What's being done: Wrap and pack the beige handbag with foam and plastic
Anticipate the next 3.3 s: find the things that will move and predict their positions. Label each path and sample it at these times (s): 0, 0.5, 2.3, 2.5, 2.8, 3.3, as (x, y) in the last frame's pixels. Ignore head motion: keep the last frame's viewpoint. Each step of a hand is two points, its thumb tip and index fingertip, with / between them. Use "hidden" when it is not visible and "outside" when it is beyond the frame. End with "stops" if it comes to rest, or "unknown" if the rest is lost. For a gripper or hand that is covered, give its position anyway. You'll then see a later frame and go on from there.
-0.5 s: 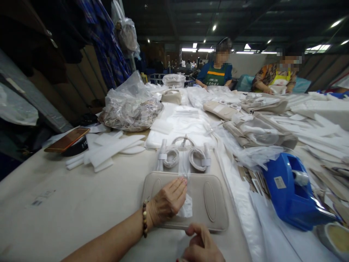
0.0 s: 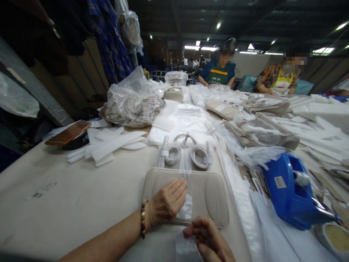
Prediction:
translucent white wrapping strip: (185, 237) (185, 236) (182, 228) (183, 219) (185, 195) (184, 194)
left hand: (182, 200)/(189, 192) (181, 206)/(188, 199) (185, 212)/(188, 181) (186, 210)/(188, 180) (182, 200)/(188, 185) (178, 199)/(186, 194)
right hand: (197, 248)/(189, 225) (195, 233)/(185, 233) unknown

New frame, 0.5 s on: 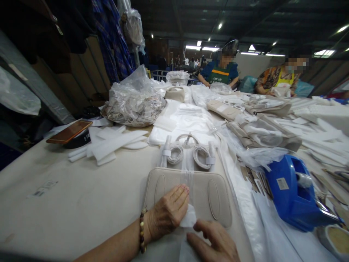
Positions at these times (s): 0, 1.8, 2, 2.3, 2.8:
translucent white wrapping strip: (188, 237) (184, 229) (185, 220) (187, 196) (187, 195)
left hand: (183, 207)/(191, 199) (188, 213)/(190, 181) (188, 211)/(191, 181) (184, 201)/(190, 186) (181, 200)/(189, 194)

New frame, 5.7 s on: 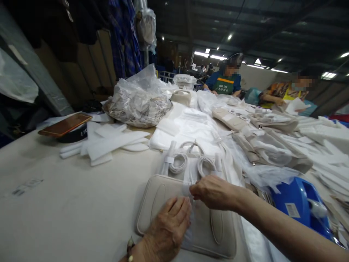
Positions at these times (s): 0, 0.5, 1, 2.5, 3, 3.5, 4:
piece of clear tape: hidden hidden hidden outside outside (227, 242) (184, 188)
right hand: (197, 194)/(197, 199) (192, 191)/(189, 179) (196, 171)/(193, 172) outside outside (245, 255)/outside (190, 182)/(189, 187)

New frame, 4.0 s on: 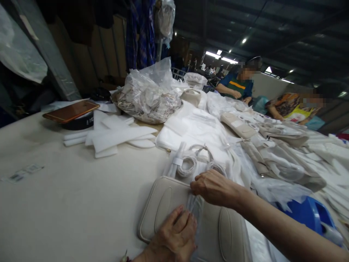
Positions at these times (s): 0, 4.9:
right hand: (199, 189)/(197, 194) outside

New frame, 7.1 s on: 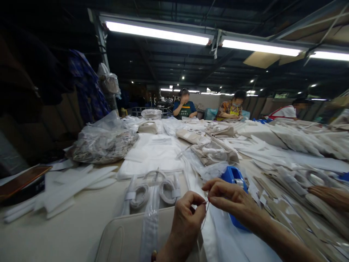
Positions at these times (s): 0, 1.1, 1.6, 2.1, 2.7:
hang tag with string: (206, 215) (190, 176) hidden hidden hidden
left hand: (205, 205)/(206, 208) (165, 172)/(164, 178) (159, 175)/(162, 173) (161, 178)/(165, 176) (161, 175)/(160, 178)
right hand: (210, 199)/(215, 206) (177, 164)/(180, 169) (168, 174)/(168, 177) (168, 177)/(166, 180) (170, 176)/(174, 172)

